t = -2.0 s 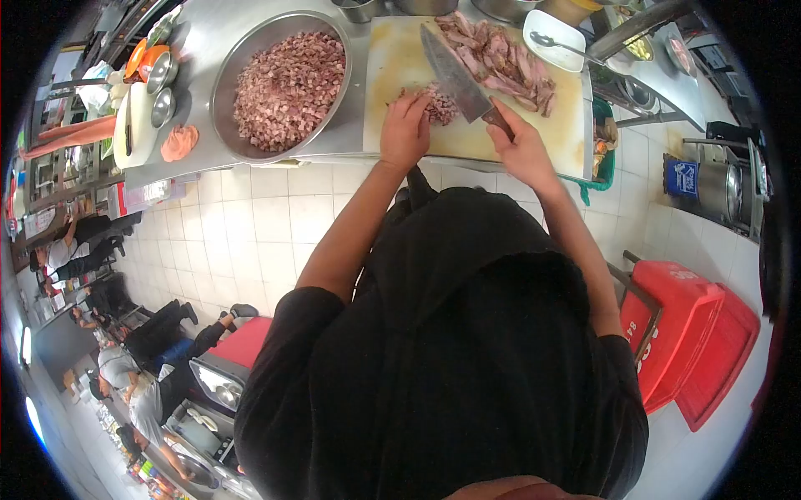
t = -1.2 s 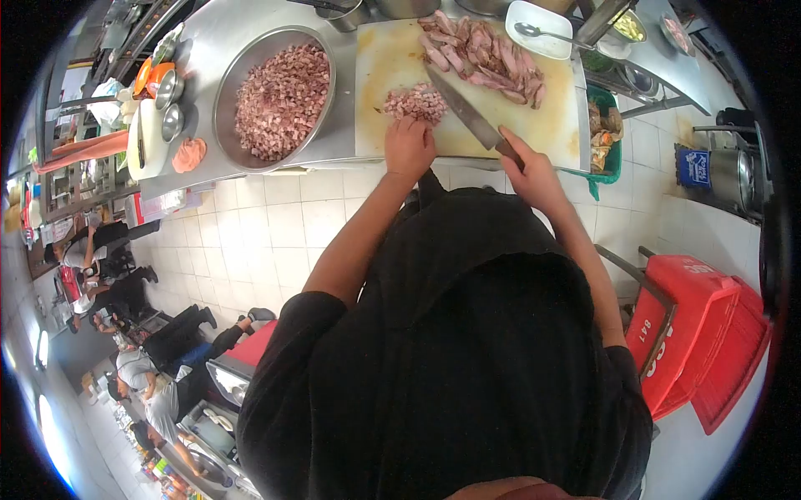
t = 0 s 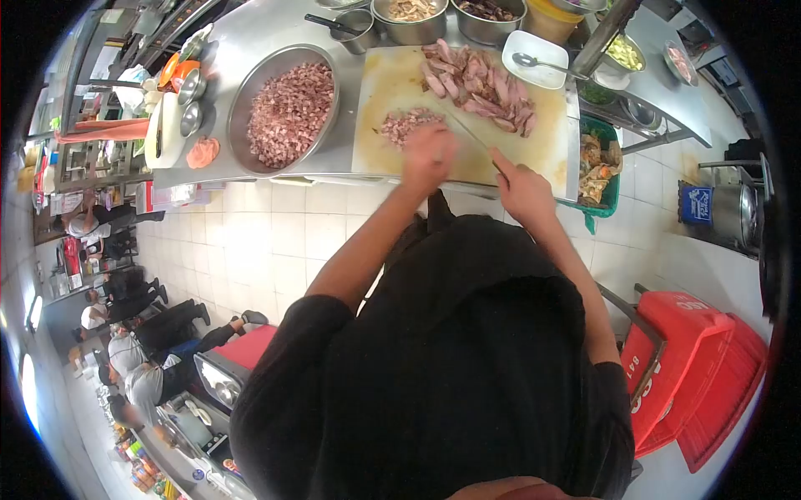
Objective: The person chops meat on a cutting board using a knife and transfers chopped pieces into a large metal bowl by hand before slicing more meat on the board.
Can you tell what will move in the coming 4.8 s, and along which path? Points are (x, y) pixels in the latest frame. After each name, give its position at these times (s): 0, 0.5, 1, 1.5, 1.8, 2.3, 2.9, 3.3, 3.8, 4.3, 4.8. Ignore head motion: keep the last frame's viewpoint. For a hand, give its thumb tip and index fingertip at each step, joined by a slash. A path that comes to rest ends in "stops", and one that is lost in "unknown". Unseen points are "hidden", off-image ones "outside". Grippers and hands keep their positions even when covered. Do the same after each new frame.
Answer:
large kitchen knife: (477, 139) (478, 156) (439, 157) (431, 152) (320, 120) (418, 92) (426, 149) (454, 161) (402, 170) (284, 113) (251, 138)
small pile of diced meat: (408, 125) (413, 133) (423, 124) (413, 106) (294, 96) hidden hidden hidden hidden hidden hidden
left hand: (453, 145)/(450, 137) (407, 135)/(390, 114) (437, 130)/(425, 111) (421, 113)/(416, 101) (297, 83)/(292, 78) (247, 104)/(246, 99) (353, 100)/(350, 88) (400, 129)/(397, 115) (398, 123)/(395, 107) (242, 89)/(238, 82) (201, 130)/(220, 105)
right hand: (503, 178)/(496, 149) (500, 188)/(498, 167) (442, 181)/(447, 156) (430, 174)/(437, 145) (329, 140)/(328, 111) (447, 124)/(446, 96) (461, 176)/(449, 149) (470, 204)/(476, 180) (409, 192)/(414, 165) (321, 152)/(314, 121) (290, 152)/(277, 129)

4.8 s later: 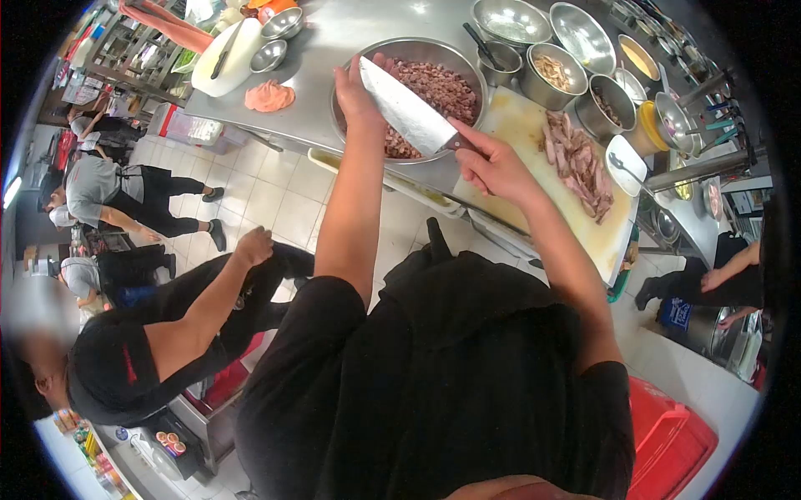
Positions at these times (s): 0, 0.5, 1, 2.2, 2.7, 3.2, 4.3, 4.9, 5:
large kitchen knife: (417, 115) (501, 124) (571, 218) (573, 224) (569, 224) (552, 207) (537, 158) (526, 160) (534, 154)
strip of cooked meat: hidden (550, 146) (550, 146) (548, 157) (522, 180) stops
left hand: (334, 69)/(358, 55) (383, 62)/(380, 53) (548, 141)/(547, 120) (537, 151)/(545, 148) (513, 176)/(516, 173) (504, 180)/(517, 172) (503, 184)/(511, 172) stops
right hand: (459, 155)/(449, 123) (514, 173)/(522, 145) (572, 256)/(582, 235) (573, 263)/(582, 244) (569, 264)/(581, 242) (564, 248)/(569, 222) (547, 203)/(550, 177) (542, 202)/(541, 176) (545, 201)/(549, 175)

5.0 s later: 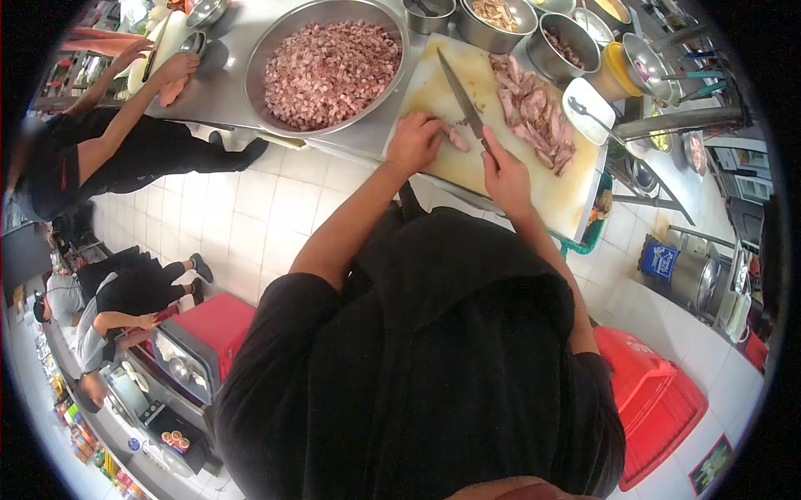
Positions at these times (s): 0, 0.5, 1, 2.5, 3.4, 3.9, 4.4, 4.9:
large kitchen knife: (466, 104) (463, 116) (458, 133) (492, 126) (502, 135) (496, 122) (492, 113) (488, 108)
strip of cooked meat: (456, 136) (454, 136) (452, 139) (453, 129) (471, 131) stops
left hand: (437, 138)/(443, 125) (437, 135)/(439, 126) (438, 131)/(440, 125) (439, 134)/(442, 121) (461, 135)/(473, 120) (466, 136)/(473, 125) stops
right hand: (485, 156)/(485, 126) (486, 164)/(483, 134) (488, 180)/(482, 149) (504, 160)/(501, 132) (505, 179)/(516, 151) (504, 156)/(508, 131) (493, 155)/(502, 125) (492, 145)/(501, 115)

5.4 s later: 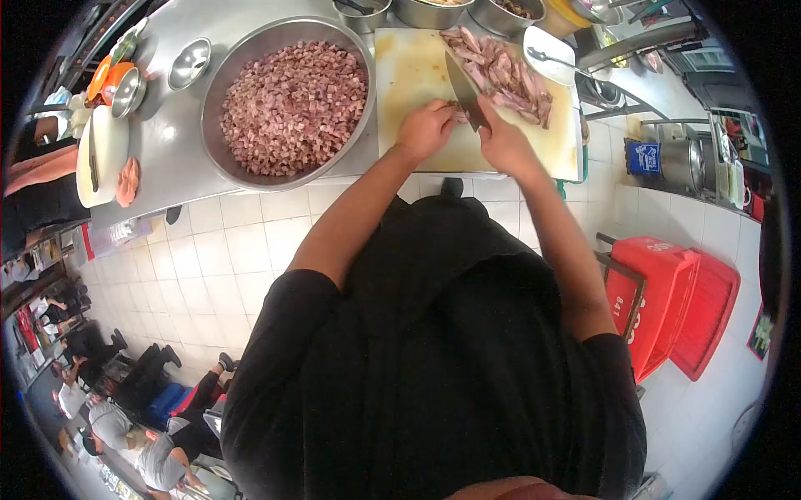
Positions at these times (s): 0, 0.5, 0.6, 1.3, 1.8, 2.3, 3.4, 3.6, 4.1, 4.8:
large kitchen knife: (467, 95) (463, 95) (460, 97) (448, 90) (454, 98) (445, 95) (444, 98) (445, 101) (438, 100) (437, 102)
strip of cooked meat: (458, 115) (453, 117) (451, 115) (452, 116) (450, 116) (444, 120) (437, 115) stops
left hand: (454, 121)/(456, 113) (444, 118)/(448, 108) (443, 119)/(446, 112) (436, 119)/(439, 112) (441, 123)/(442, 115) (440, 123)/(444, 115) (437, 124)/(441, 115) stops
right hand: (482, 128)/(482, 91) (481, 127)/(479, 91) (472, 144)/(476, 108) (480, 123)/(465, 92) (481, 133)/(468, 100) (467, 140)/(463, 108) (469, 142)/(462, 106) (471, 146)/(464, 111) (464, 140)/(456, 106) (463, 148)/(456, 112)

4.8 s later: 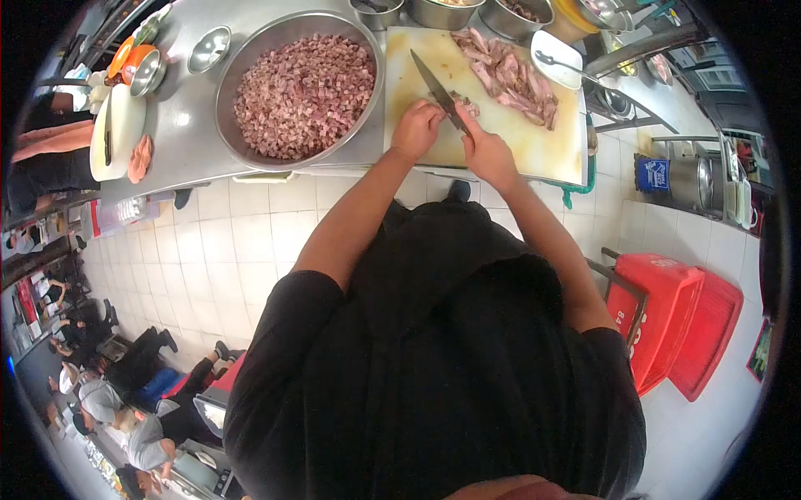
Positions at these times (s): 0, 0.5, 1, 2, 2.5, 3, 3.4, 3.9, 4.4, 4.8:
large kitchen knife: (442, 96) (441, 105) (442, 106) (434, 99) (430, 100) (426, 103) (484, 110) (477, 124) (491, 145) (455, 140)
strip of cooked meat: (439, 107) (451, 107) (456, 105) (455, 107) (455, 107) (455, 107) (455, 107) (448, 114) (457, 117) (449, 107)
left hand: (440, 116)/(443, 112) (437, 117)/(440, 114) (437, 117)/(438, 115) (431, 114)/(432, 114) (414, 111)/(413, 104) (410, 110)/(411, 101) (418, 113)/(416, 102) (419, 113)/(413, 97) (459, 107)/(453, 92) (458, 100)/(457, 95)
right hand: (466, 142)/(460, 107) (472, 155)/(462, 120) (473, 155)/(465, 121) (461, 149)/(455, 116) (457, 149)/(451, 114) (451, 154)/(446, 119) (497, 146)/(495, 117) (498, 152)/(491, 121) (502, 188)/(507, 167) (456, 166)/(464, 142)

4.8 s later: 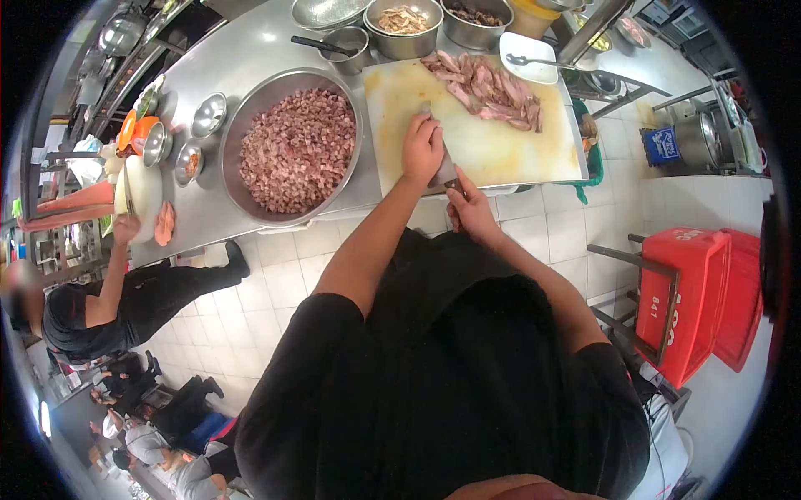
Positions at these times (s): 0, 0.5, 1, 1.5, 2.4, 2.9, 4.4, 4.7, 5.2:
large kitchen knife: (443, 166) (300, 138) (278, 136) (451, 139) (513, 131) (514, 129) (448, 133) (463, 143) (465, 128)
strip of cooked meat: (433, 135) (292, 139) hidden hidden hidden hidden hidden hidden hidden
short piece of cooked meat: hidden hidden hidden hidden (451, 60) hidden (456, 148) (456, 151) (454, 142)
left hand: (438, 127)/(436, 122) (270, 124)/(268, 116) (282, 157)/(274, 143) (288, 137)/(283, 126) (456, 85)/(462, 72) (446, 96)/(447, 91) (449, 154)/(451, 146) stops
right hand: (448, 192)/(453, 166) (336, 173)/(327, 133) (312, 170)/(307, 134) (469, 175)/(469, 143) (535, 174)/(535, 146) (532, 170)/(534, 142) (490, 171)/(473, 144) (509, 181)/(488, 152) (501, 168)/(488, 136)

